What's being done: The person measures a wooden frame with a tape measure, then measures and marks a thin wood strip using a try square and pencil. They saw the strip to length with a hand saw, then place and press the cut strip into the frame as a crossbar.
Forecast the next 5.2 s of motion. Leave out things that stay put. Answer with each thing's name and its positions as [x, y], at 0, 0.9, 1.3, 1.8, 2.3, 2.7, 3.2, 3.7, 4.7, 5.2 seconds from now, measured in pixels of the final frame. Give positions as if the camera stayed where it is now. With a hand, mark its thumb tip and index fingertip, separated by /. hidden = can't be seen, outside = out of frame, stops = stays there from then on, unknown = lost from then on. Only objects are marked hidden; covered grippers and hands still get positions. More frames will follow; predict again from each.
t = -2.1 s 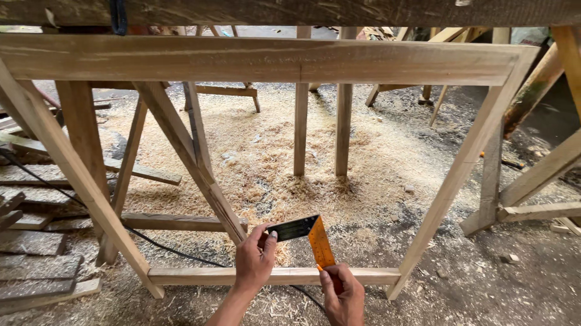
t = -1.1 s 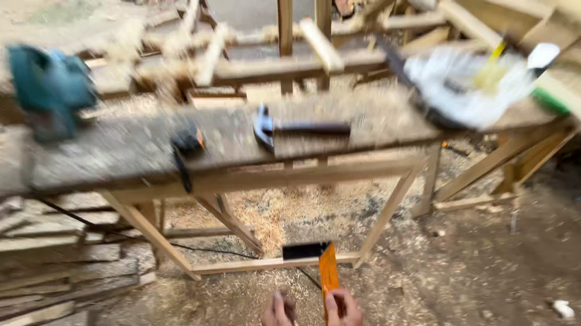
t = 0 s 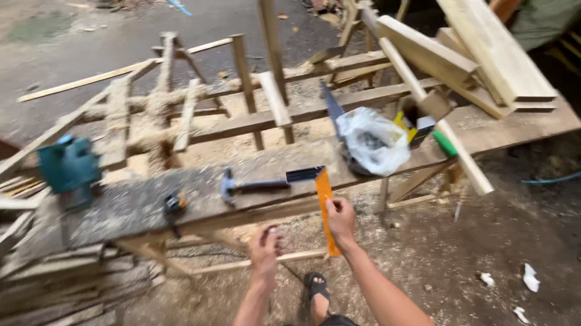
try square with orange blade and black stock: [323, 190] [332, 157] [337, 166] stops
long thin wood strip: [432, 110] [432, 110] [432, 110] [432, 110] [432, 110] [432, 110] [465, 94] [449, 86] [170, 199] [200, 213]
left hand: [273, 233]/[277, 228] [284, 194]/[288, 192] [295, 198]/[299, 194] [311, 204]/[316, 200] [344, 199]/[346, 190] [402, 185]/[399, 175] [413, 195]/[413, 190] [427, 155]/[417, 147] [207, 222]/[232, 217] [236, 234]/[242, 226]
right hand: [328, 195]/[328, 198] [322, 180]/[321, 183] [302, 202]/[299, 202] [316, 211]/[314, 207] [379, 196]/[378, 192] [454, 190]/[448, 185] [454, 172]/[447, 170] [445, 205]/[430, 193] [309, 306]/[309, 280] outside/[300, 308]

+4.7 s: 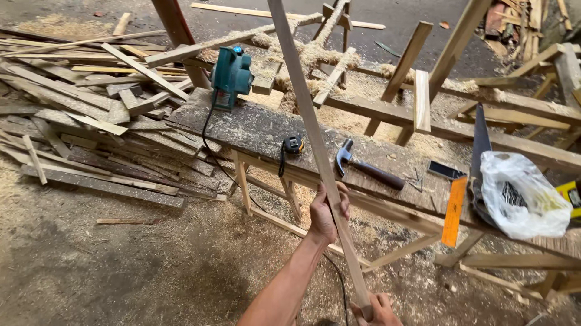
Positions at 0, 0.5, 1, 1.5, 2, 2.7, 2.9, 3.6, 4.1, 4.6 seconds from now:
long thin wood strip: [317, 145] [344, 174] [317, 184] [340, 201] [335, 199] [336, 194] [333, 191] [334, 188] [333, 186] [337, 184]
left hand: [320, 181]/[343, 190] [343, 206]/[350, 203] [321, 212]/[326, 214] [333, 230]/[336, 226] [335, 203]/[340, 192] [339, 190]/[338, 185] [336, 188]/[336, 185] [336, 188]/[340, 182] stops
right hand: [349, 306]/[360, 285] [332, 323]/[341, 302] [316, 319]/[323, 309] [319, 266]/[318, 269] [310, 233]/[311, 232] [316, 233]/[318, 226] [312, 242]/[314, 231] [314, 238]/[314, 233] stops

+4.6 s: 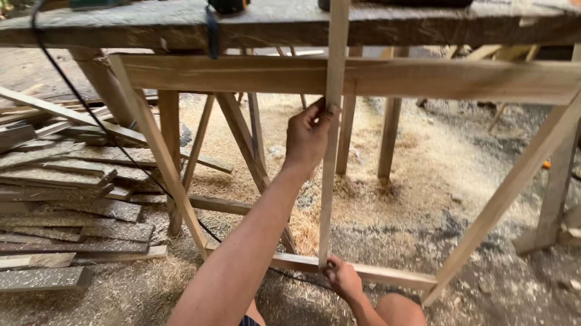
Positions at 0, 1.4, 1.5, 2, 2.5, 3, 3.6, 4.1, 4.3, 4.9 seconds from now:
long thin wood strip: [332, 131] [348, 136] [348, 135] [343, 135] [341, 133] [343, 144] [345, 132] [334, 117] [331, 118] [345, 117]
left hand: [336, 110]/[336, 106] [353, 108]/[352, 99] [353, 108]/[352, 100] [350, 110]/[351, 104] [349, 108]/[349, 105] [348, 111]/[350, 101] [349, 109]/[336, 93] [343, 112]/[334, 97] [342, 110]/[336, 100] [349, 112]/[344, 99]
right hand: [322, 267]/[319, 263] [325, 269]/[320, 265] [325, 268]/[319, 263] [327, 269]/[319, 263] [323, 268]/[321, 257] [361, 230]/[358, 218] [361, 109]/[353, 105] [349, 102]/[339, 99] [344, 104]/[335, 100] [349, 106]/[339, 106]

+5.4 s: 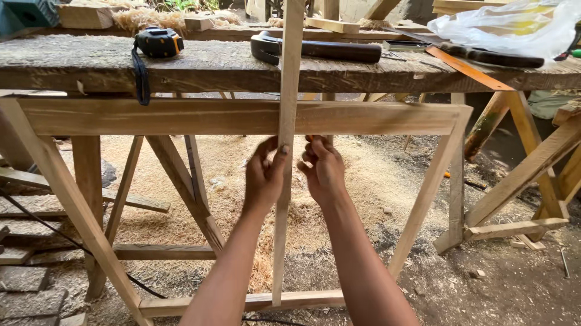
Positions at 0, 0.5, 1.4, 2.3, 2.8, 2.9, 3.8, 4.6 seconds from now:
try square with orange blade and black stock: [456, 63] [456, 63] [456, 63] [439, 95] [433, 97] [406, 83] [353, 124] [262, 132]
long thin wood strip: [286, 145] [362, 140] [230, 131] [218, 133] [222, 134] [222, 134] [218, 122] [220, 135]
short orange pencil: hidden hidden [354, 124] hidden hidden hidden hidden [303, 173]
claw hammer with dark handle: [311, 49] [311, 49] [311, 49] [311, 49] [316, 83] [316, 81] [290, 29] [290, 29]
left hand: [285, 152]/[285, 148] [318, 176]/[308, 197] [258, 114]/[260, 102] [270, 105]/[281, 74] [294, 109]/[310, 105] [301, 100]/[314, 99] [279, 94]/[290, 65] [287, 124]/[280, 123]
right hand: [316, 139]/[307, 139] [395, 144]/[389, 128] [320, 150]/[334, 143] [473, 116]/[476, 124] [442, 142]/[451, 162] [419, 129]/[432, 150] [320, 183]/[343, 201] [294, 173]/[300, 175]

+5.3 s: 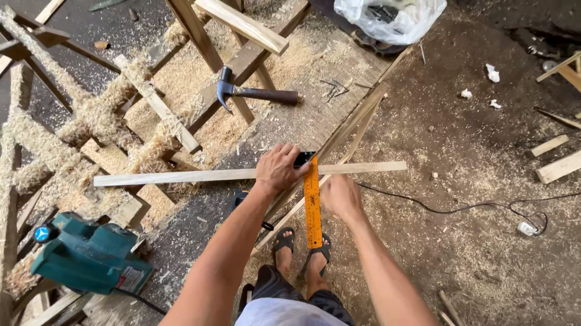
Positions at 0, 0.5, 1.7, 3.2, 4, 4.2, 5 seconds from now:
try square with orange blade and black stock: [311, 187] [359, 172] [313, 189] [312, 195] [359, 180] [346, 179] [316, 192]
long thin wood strip: [251, 174] [252, 172] [255, 180] [253, 190] [258, 171] [262, 167] [258, 177]
short orange pencil: hidden hidden [327, 180] [323, 194] hidden hidden [329, 177]
left hand: [310, 164]/[295, 155] [308, 173]/[299, 157] [314, 164]/[299, 154] [313, 169]/[297, 163] [307, 175]/[300, 168] [303, 161]/[296, 142] [313, 161]/[305, 148]
right hand: [323, 192]/[324, 199] [352, 183]/[349, 183] [330, 185]/[328, 181] [324, 199]/[323, 204] [351, 186]/[348, 188] [338, 188]/[336, 190] [333, 175]/[333, 176]

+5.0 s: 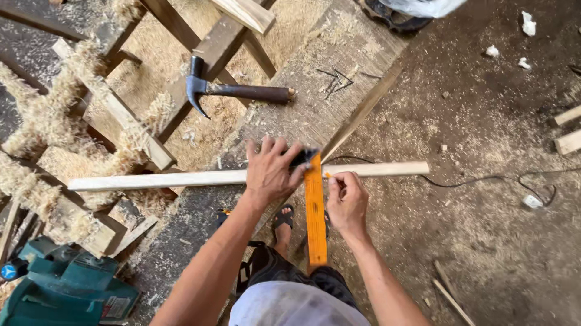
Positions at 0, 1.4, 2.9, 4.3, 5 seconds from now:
try square with orange blade and black stock: [314, 192] [311, 196] [386, 46] stops
long thin wood strip: [249, 177] [249, 181] [247, 158] [273, 156] [268, 137]
short orange pencil: [328, 176] hidden [355, 49] stops
hand saw with dark handle: [377, 9] [377, 9] outside [437, 147] [522, 287]
left hand: [309, 166]/[301, 149] [308, 171]/[298, 154] [281, 154]/[279, 143] [319, 144]/[316, 134] [317, 157]/[328, 148]
right hand: [332, 179]/[332, 180] [329, 207]/[329, 212] [384, 38]/[380, 24] [428, 150]/[427, 160] [445, 239]/[437, 243]

